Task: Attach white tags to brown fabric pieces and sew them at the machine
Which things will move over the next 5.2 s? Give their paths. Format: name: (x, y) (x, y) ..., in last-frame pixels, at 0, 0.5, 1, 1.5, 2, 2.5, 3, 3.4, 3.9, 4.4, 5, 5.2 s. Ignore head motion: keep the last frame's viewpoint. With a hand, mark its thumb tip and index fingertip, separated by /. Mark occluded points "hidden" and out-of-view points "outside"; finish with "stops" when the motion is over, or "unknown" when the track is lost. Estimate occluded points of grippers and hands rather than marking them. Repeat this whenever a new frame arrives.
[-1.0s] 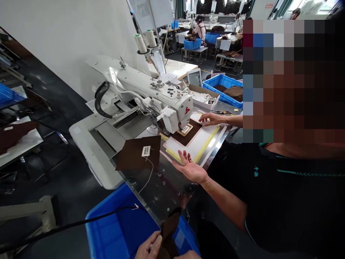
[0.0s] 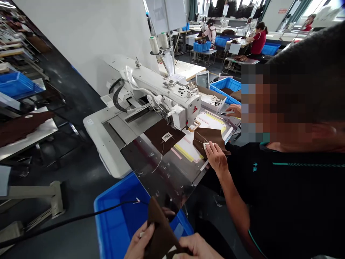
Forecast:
brown fabric piece with white tag: (162, 236) outside outside outside outside outside (165, 256) (165, 253) (169, 251) (175, 249) outside outside
left hand: (151, 221)/(154, 217) (135, 233)/(134, 223) (127, 240)/(135, 247) unknown
right hand: (177, 214)/(177, 209) outside outside (163, 257)/outside (169, 252)/(168, 255) outside (177, 258)/(174, 247) (178, 256)/(175, 247) (181, 253)/(177, 227) (169, 253)/(166, 246) (182, 238)/(192, 255) (175, 255)/outside

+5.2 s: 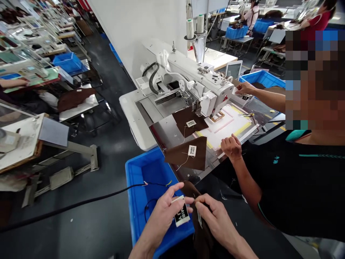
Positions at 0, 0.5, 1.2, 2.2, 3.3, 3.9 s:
brown fabric piece with white tag: (198, 219) (194, 223) (191, 232) (190, 213) (194, 211) (192, 212)
loose white tag with black back: (181, 212) (179, 201) (175, 198) (179, 205) (179, 212) hidden
left hand: (184, 197)/(182, 185) (176, 190)/(175, 182) (171, 187)/(172, 181) (190, 200)/(187, 206) (189, 209)/(187, 203) (187, 203)/(189, 209)
right hand: (198, 203)/(198, 212) (198, 200)/(202, 215) (187, 212)/(192, 227) (194, 202)/(191, 190) (193, 204)/(192, 212) (192, 205)/(199, 215)

